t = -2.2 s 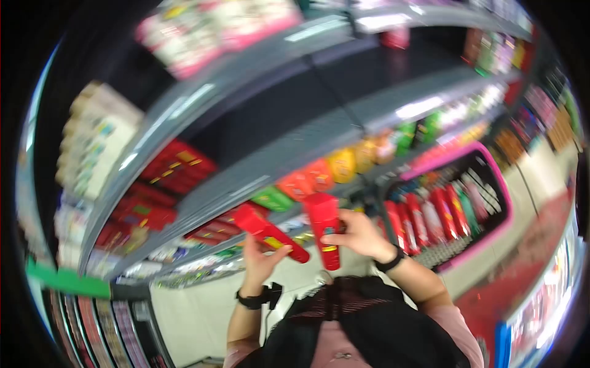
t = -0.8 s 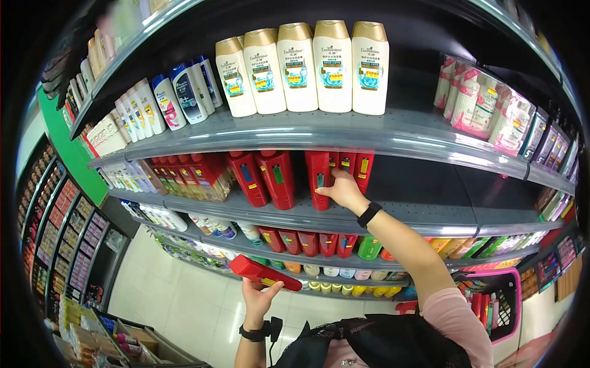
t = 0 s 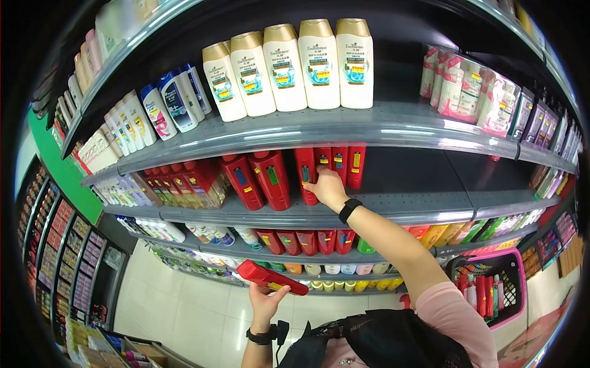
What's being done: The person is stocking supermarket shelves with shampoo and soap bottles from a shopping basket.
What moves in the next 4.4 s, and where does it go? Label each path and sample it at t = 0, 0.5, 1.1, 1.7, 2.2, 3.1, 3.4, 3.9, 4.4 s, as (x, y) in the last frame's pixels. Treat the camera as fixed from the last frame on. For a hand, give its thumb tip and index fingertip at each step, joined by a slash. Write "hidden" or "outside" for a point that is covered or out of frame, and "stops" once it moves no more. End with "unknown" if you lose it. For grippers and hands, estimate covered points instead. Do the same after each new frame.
red shampoo bottle with yellow label: (273, 279) (280, 272) (316, 220) (367, 174) (365, 172) stops
left hand: (288, 286)/(272, 273) (294, 282)/(276, 266) (332, 235)/(314, 214) (374, 190)/(360, 175) (366, 176)/(350, 166) (368, 187)/(353, 176) (361, 192)/(349, 177) (489, 291)/(487, 276) (487, 294)/(482, 292)
right hand: (307, 186)/(317, 176) (306, 187)/(317, 176) (324, 195)/(331, 183) (441, 261)/(441, 254) (458, 269)/(458, 265) (470, 270)/(469, 267) (468, 296)/(467, 294) (493, 303)/(496, 304) (491, 301)/(493, 299)

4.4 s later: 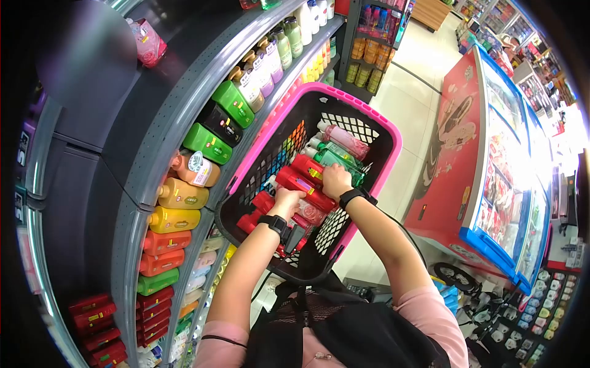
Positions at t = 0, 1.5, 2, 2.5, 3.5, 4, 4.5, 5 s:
red shampoo bottle with yellow label: (313, 172) (296, 208) (162, 304) (134, 348) (101, 340) (98, 330) stops
red shampoo bottle with purple label: (304, 188) (239, 230) (164, 301) (141, 363) outside outside stops
left hand: (306, 191)/(301, 188) (250, 243)/(233, 225) (173, 315)/(157, 303) outside/(137, 365) outside outside stops
right hand: (327, 183)/(330, 175) (306, 226)/(302, 207) (190, 315)/(178, 293) (154, 352)/(141, 336) (114, 345)/(104, 335) (109, 336)/(101, 323) stops

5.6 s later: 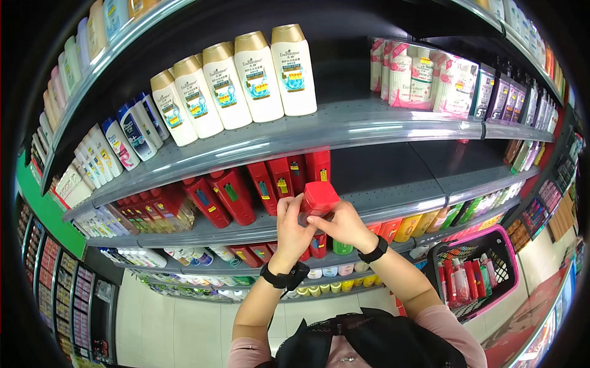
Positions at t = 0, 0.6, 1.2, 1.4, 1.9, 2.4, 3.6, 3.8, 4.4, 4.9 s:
red shampoo bottle with purple label: (317, 201) (304, 185) (302, 183) stops
left hand: (315, 217)/(304, 194) (279, 227)/(264, 211) (287, 215)/(257, 199) (286, 212)/(259, 199) (286, 209)/(262, 200) (288, 209)/(259, 196) (289, 210)/(257, 196) (290, 209)/(259, 197) (287, 206)/(262, 199) (277, 208)/(259, 203)
right hand: (311, 222)/(313, 203) (299, 198)/(313, 191) unknown

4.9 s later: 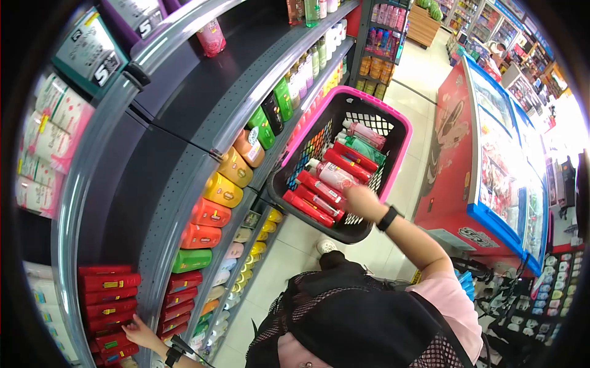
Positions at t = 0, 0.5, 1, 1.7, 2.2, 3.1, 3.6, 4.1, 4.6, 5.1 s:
red shampoo bottle with purple label: (356, 156) (356, 156) (360, 145) (393, 136) (387, 128) (149, 232) (124, 265) (127, 274) (126, 277) (127, 279)
red shampoo bottle with teal label: (347, 166) (347, 166) (347, 166) (349, 163) (342, 141) outside outside (113, 367) (108, 345) (110, 338)
left hand: (131, 313)/(124, 322) (242, 249)/(232, 238) (337, 156)/(322, 150) (341, 155)/(325, 150) (341, 141)/(332, 130) (185, 362)/(155, 358) outside (119, 362)/(105, 365) (111, 339)/(97, 343) (110, 332)/(95, 333)
right hand: (342, 205)/(348, 200) (357, 157)/(358, 156) (365, 152)/(366, 148) (397, 146)/(391, 137) (395, 136)/(385, 128) (157, 239)/(149, 226) (132, 275)/(126, 263) (137, 287)/(127, 273) (137, 290)/(127, 276) (139, 291)/(127, 279)

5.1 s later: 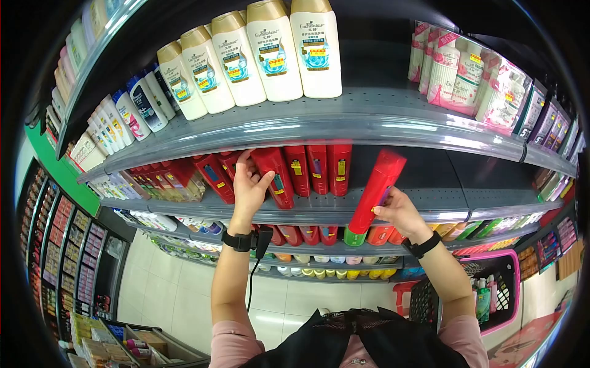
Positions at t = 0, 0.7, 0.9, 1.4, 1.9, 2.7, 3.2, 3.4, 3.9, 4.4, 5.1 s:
red shampoo bottle with purple label: (377, 192) (354, 194) (331, 187) (303, 180) (303, 179) (297, 174) (296, 175) (298, 174) (304, 180) stops
red shampoo bottle with teal label: hidden hidden hidden hidden hidden hidden hidden hidden hidden (459, 294) (472, 292)
left hand: (274, 174)/(254, 150) (289, 191)/(262, 178) (289, 192)/(263, 176) (289, 199)/(267, 182) (289, 203)/(268, 183) (290, 204)/(271, 185) (291, 203)/(271, 185) (291, 203)/(271, 185) (288, 235)/(281, 227) (436, 292)/(437, 286) (449, 303)/(452, 296)
right hand: (374, 209)/(372, 191) (349, 220)/(348, 191) (327, 210)/(330, 182) (305, 201)/(311, 182) (306, 194)/(316, 183) (304, 198)/(311, 185) (308, 198)/(313, 185) (308, 199)/(313, 183) (386, 274)/(389, 259) (458, 307)/(462, 306) (470, 313)/(465, 304)

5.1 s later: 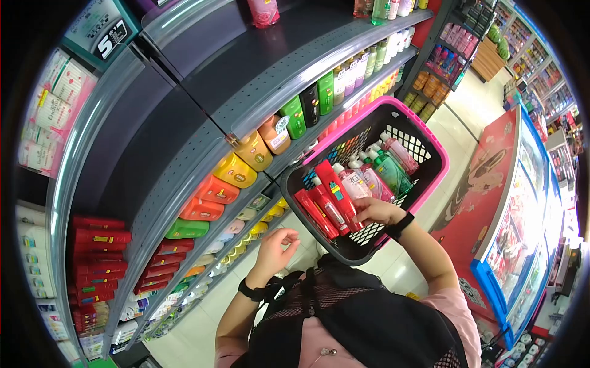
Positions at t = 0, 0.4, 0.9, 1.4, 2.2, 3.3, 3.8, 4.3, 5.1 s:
red shampoo bottle with teal label: (338, 195) (284, 224) (226, 251) (211, 269) (171, 276) (185, 275) (188, 273) (188, 270) (158, 287)
red shampoo bottle: hidden (321, 202) (321, 202) (318, 198) (320, 203) (314, 189) (315, 189) (322, 190) (259, 232)
left hand: (298, 243)/(295, 233) (297, 234)/(284, 215) (241, 261)/(222, 242) (226, 277)/(205, 262) (188, 283)/(162, 271) (200, 280)/(175, 269) (202, 279)/(180, 267) (205, 276)/(181, 264) (176, 291)/(149, 284)
right hand: (354, 221)/(343, 212) (312, 252)/(306, 234) (328, 216)/(337, 202) (326, 207)/(321, 188) (327, 217)/(320, 184) (320, 195)/(310, 179) (319, 197)/(311, 185) (324, 198)/(326, 175) (300, 223)/(273, 193)

